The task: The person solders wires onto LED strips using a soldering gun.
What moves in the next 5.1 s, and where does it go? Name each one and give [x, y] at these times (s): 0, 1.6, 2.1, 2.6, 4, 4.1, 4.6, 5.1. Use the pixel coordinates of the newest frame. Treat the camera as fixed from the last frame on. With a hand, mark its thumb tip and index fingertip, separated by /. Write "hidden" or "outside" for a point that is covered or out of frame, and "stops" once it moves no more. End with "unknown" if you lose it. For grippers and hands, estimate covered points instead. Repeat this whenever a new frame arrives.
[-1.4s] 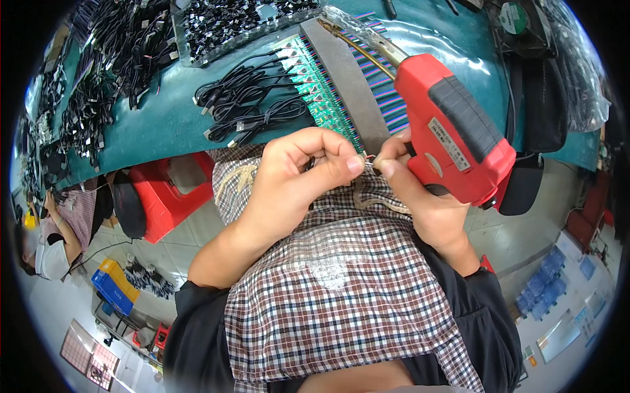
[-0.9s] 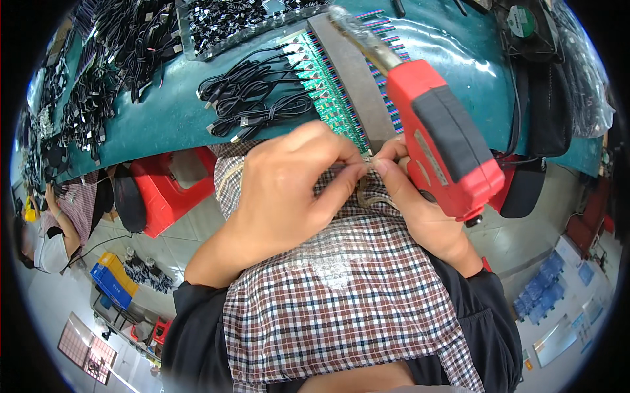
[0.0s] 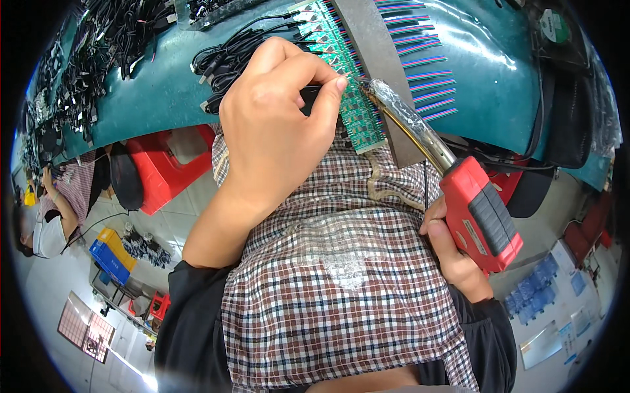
red soldering gun: [472, 199] [478, 203] [469, 197] [478, 202] [482, 206] [481, 205] [484, 208] [483, 213]
coiled black USB cable: [309, 98] [319, 101] [319, 100] [320, 100] [322, 100] [321, 100] [320, 99] [313, 89]
right hand: [426, 224]/[431, 213] [422, 230]/[426, 215] [419, 227]/[424, 213] [423, 228]/[428, 215] [433, 225]/[442, 229] [433, 225]/[442, 228] [434, 227]/[444, 223] [426, 237]/[431, 222]

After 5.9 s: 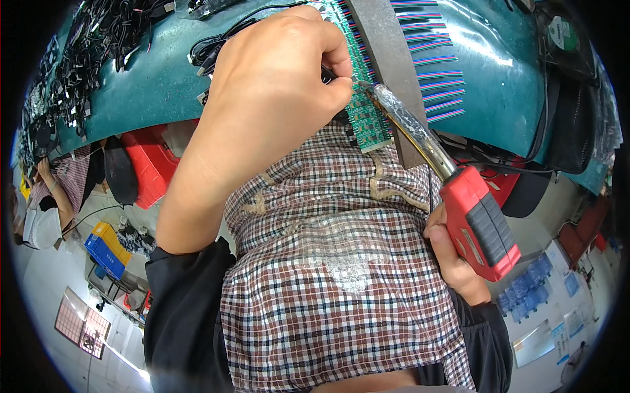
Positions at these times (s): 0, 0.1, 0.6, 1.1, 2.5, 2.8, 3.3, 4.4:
red soldering gun: [474, 208] [474, 208] [488, 214] [496, 215] [499, 199] [532, 176] [518, 145] [482, 215]
coiled black USB cable: [328, 76] [328, 76] [331, 75] [331, 76] [271, 93] stops
coiled black USB cable: hidden hidden hidden hidden [175, 100] [375, 129] [368, 175] [317, 94]
left hand: [340, 79]/[336, 70] [341, 79]/[335, 71] [341, 77]/[336, 68] [335, 75]/[331, 69] [146, 68]/[158, 30] [368, 127]/[348, 165] [396, 174]/[388, 171] [346, 87]/[330, 88]
right hand: [422, 234]/[428, 219] [423, 233]/[428, 219] [438, 231]/[446, 232] [448, 228]/[453, 225] [449, 215]/[452, 213] [442, 184]/[465, 164] [426, 165]/[452, 139] [425, 232]/[431, 219]

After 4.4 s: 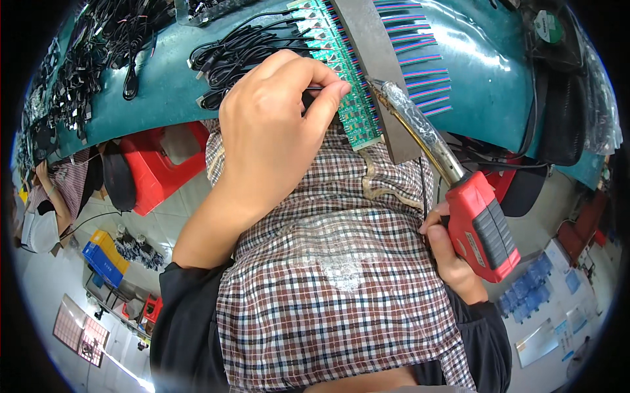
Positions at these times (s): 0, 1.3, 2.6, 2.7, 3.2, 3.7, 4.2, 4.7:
coiled black USB cable: [311, 96] [315, 87] [321, 89] [321, 86] [329, 87] hidden hidden hidden
left hand: [339, 90]/[323, 90] [341, 84]/[332, 79] [336, 88]/[330, 78] [332, 88]/[329, 76] [334, 89]/[335, 80] [342, 92]/[342, 82] stops

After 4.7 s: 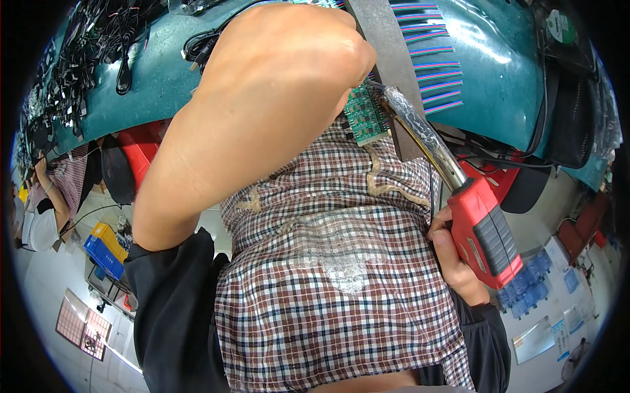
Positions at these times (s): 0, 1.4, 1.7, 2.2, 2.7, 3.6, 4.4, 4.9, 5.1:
red soldering gun: [479, 217] [500, 208] [501, 206] [489, 162] [526, 154] [528, 155] [471, 212] [481, 218] [481, 220]
coiled black USB cable: [123, 73] hidden [117, 65] [324, 157] [354, 201] hidden [322, 108] [327, 106] [327, 107]
left hand: [344, 82]/[347, 74] [134, 33]/[121, 38] [115, 30]/[114, 22] [383, 145]/[380, 148] [389, 192]/[397, 179] [367, 131]/[358, 128] [344, 90]/[338, 88] stops
right hand: [425, 236]/[432, 219] [452, 218]/[458, 202] [452, 217]/[461, 203] [393, 166]/[426, 137] [429, 194]/[462, 144] [428, 162]/[469, 133] [423, 231]/[429, 218] [426, 233]/[432, 220] [428, 234]/[434, 220]

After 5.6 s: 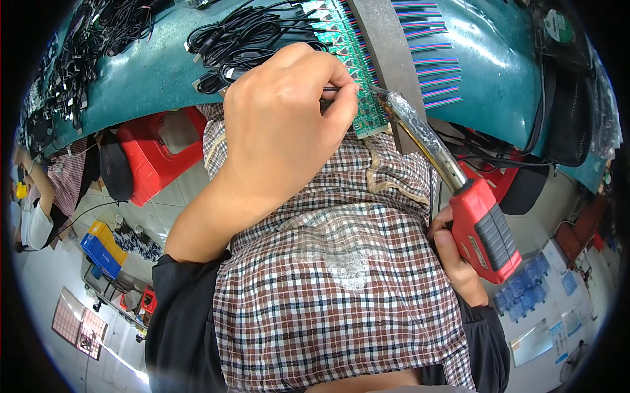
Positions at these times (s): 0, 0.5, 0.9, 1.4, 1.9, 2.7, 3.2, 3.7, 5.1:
red soldering gun: [479, 217] [473, 214] [481, 221] [495, 216] [502, 213] [499, 208] [502, 163] [463, 165] [516, 169]
coiled black USB cable: hidden hidden hidden hidden [143, 20] [69, 77] [337, 146] [395, 181] [307, 118]
left hand: [343, 86]/[335, 84] [344, 91]/[333, 92] [341, 91]/[332, 93] [340, 91]/[332, 93] [162, 8]/[152, 8] unknown
right hand: [427, 235]/[433, 219] [422, 236]/[429, 219] [427, 238]/[431, 222] [440, 229]/[450, 221] [457, 219]/[458, 219] [451, 215]/[452, 218] [399, 165]/[417, 147] [409, 174]/[413, 168] [424, 171]/[438, 169]

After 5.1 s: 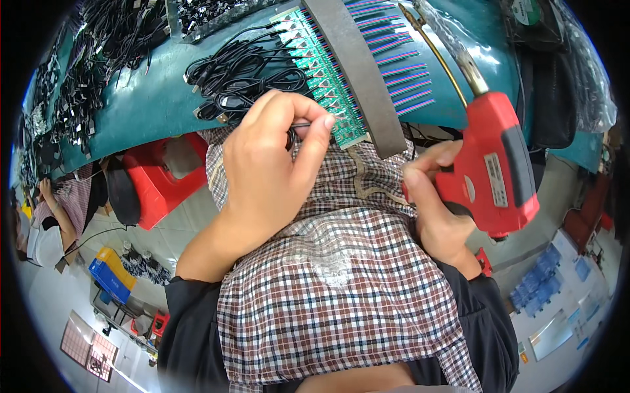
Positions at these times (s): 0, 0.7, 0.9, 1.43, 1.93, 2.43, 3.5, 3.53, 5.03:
red soldering gun: [495, 157] [463, 211] [463, 210] [475, 218] [471, 220] [466, 217] [487, 216] [485, 213] [480, 203]
coiled black USB cable: [294, 136] [321, 122] [323, 121] [328, 119] [330, 122] hidden [324, 111] [319, 99] [322, 127]
left hand: [327, 122]/[318, 122] [331, 116]/[320, 118] [327, 113]/[319, 115] [328, 112]/[321, 115] [329, 115]/[321, 118] [330, 117]/[322, 119] [326, 116]/[317, 113] [325, 110]/[315, 107] [109, 58]/[111, 53]
right hand: [407, 172]/[418, 168] [419, 236]/[422, 221] [418, 237]/[423, 221] [422, 241]/[426, 225] [423, 242]/[428, 227] [420, 244]/[424, 229] [439, 231]/[445, 224] [439, 230]/[445, 223] [440, 217]/[443, 217]

